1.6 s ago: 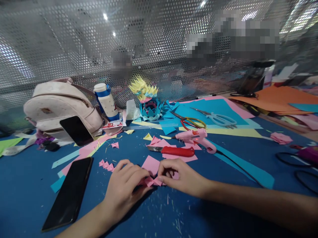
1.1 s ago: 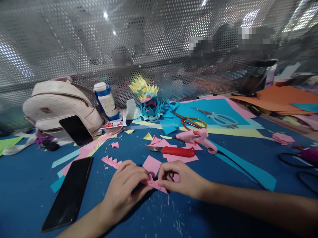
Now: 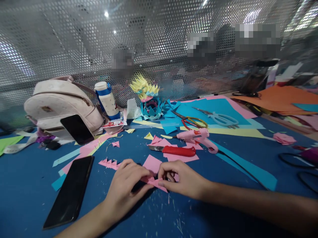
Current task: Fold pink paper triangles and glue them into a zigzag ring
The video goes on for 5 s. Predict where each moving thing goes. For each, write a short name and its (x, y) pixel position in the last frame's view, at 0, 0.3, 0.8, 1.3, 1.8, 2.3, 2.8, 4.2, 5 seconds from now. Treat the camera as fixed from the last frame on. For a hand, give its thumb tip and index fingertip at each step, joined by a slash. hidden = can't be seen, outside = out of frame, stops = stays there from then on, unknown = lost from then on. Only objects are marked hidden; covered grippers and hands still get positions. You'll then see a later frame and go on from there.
left hand: (155, 183)/(153, 177) (154, 183)/(152, 177) (155, 184)/(153, 177) (155, 183)/(153, 178) (153, 180)/(154, 177) (154, 183)/(156, 177) (153, 180)/(156, 182) (154, 184)/(156, 182) (154, 182)/(151, 190)

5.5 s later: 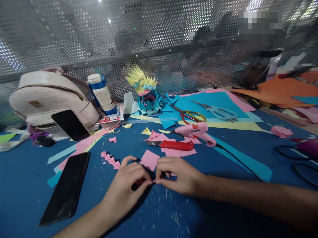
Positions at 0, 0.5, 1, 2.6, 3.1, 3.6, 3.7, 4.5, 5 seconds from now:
pink zigzag paper strip: (130, 171) (112, 189) (109, 194) (119, 194) (121, 193) (109, 196) (109, 192) (123, 181) (126, 183)
left hand: (151, 177)/(150, 184) (154, 193)/(153, 193) (159, 207)/(155, 196) unknown
right hand: (158, 180)/(159, 184) (162, 194)/(162, 186) (159, 184)/(160, 183) (166, 183)/(155, 182) (166, 180)/(158, 181) (165, 180)/(160, 183) (165, 177)/(162, 182) (165, 171)/(159, 171) (165, 174)/(159, 175)

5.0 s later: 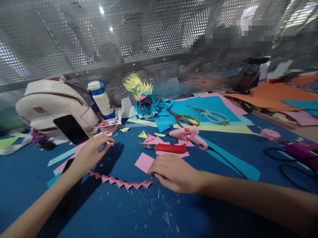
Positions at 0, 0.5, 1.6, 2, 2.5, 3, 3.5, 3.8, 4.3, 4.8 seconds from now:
pink zigzag paper strip: (120, 183) (120, 183) (120, 183) (119, 183) (123, 174) (108, 177) (115, 167) (116, 165) stops
small folded pink paper triangle: (110, 143) (117, 140) (152, 166) (155, 163) stops
pink hot glue gun: (189, 134) (189, 134) (189, 134) (189, 134) (189, 134) (187, 133) (185, 130) (175, 135) (179, 153) (176, 161)
left hand: (113, 144)/(115, 143) (121, 144)/(121, 146) (155, 169)/(152, 172) (143, 185)/(142, 183) (141, 183)/(145, 183) (135, 191)/(144, 187) (133, 166)/(135, 168) stops
right hand: (157, 175)/(151, 176) (157, 170)/(152, 171) (153, 169)/(156, 171) (155, 163)/(155, 164) (203, 163)/(200, 164) (189, 142)/(187, 134) (181, 140)/(180, 141) (173, 143)/(182, 152) (175, 160)/(182, 170) (173, 171)/(181, 178)

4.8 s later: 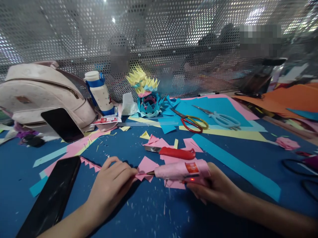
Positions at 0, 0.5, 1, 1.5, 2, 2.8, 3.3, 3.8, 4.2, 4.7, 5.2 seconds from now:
pink zigzag paper strip: (115, 173) (115, 173) (113, 173) (112, 174) (111, 175) (111, 175) (111, 176) (109, 183) (104, 188) stops
pink hot glue gun: (186, 171) (184, 170) (184, 169) (186, 171) (188, 173) (187, 167) (190, 161) (196, 131) (197, 131) (199, 133) (199, 133)
left hand: (134, 173)/(138, 175) (134, 173)/(138, 174) (134, 175)/(139, 174) (133, 174)/(139, 174) (133, 173)/(139, 174) (133, 173)/(138, 174) (134, 174)/(139, 176) (135, 178)/(139, 181) (135, 179)/(137, 184) stops
right hand: (184, 185)/(191, 191) (183, 183)/(194, 193) (183, 182)/(198, 197) (185, 182)/(197, 192) (188, 185)/(198, 191) (188, 179)/(196, 186) (187, 174)/(191, 179) (195, 137)/(191, 134) (200, 140)/(199, 135) (187, 156)/(185, 156) (157, 174)/(158, 174)

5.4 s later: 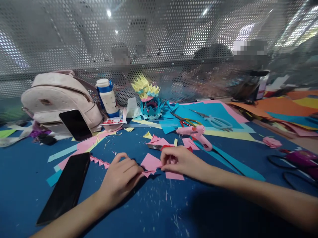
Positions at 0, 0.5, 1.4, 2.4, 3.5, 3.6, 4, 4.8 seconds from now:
pink zigzag paper strip: (122, 169) (124, 168) (124, 169) (126, 170) stops
small folded pink paper triangle: (160, 167) (161, 169) (160, 173) (162, 180) (159, 180) stops
left hand: (143, 170)/(143, 173) (144, 169)/(144, 172) (148, 173)/(142, 181) (148, 175)/(142, 186) (153, 178)/(154, 177) (154, 177)/(154, 177) (153, 179)/(154, 179) (155, 179)/(153, 180)
right hand: (160, 169)/(164, 166) (161, 170)/(164, 167) (161, 172)/(160, 170) (160, 179)/(160, 174) (163, 181)/(163, 181) (163, 180)/(163, 181) (164, 181)/(166, 185) (161, 179)/(165, 186)

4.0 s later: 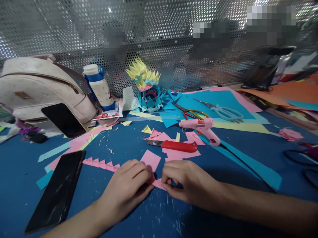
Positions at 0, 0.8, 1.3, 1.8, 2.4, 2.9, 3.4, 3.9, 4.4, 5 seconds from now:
red utility knife: (174, 145) (174, 145) (174, 145) (174, 145) (174, 145) (174, 145) (169, 144) (174, 140) (168, 156) (168, 158)
left hand: (153, 181)/(154, 182) (155, 182)/(153, 182) (154, 183)/(154, 181) (153, 182)/(153, 183) (157, 198)/(155, 184) (155, 202)/(154, 183) (153, 197)/(155, 183) stops
right hand: (165, 182)/(168, 187) (162, 181)/(166, 188) (161, 183)/(166, 189) (164, 188)/(166, 190) (164, 193)/(166, 191) (166, 192)/(164, 189) (167, 149)/(163, 141) (172, 148)/(168, 138) (166, 165)/(163, 151) (165, 168)/(164, 155)

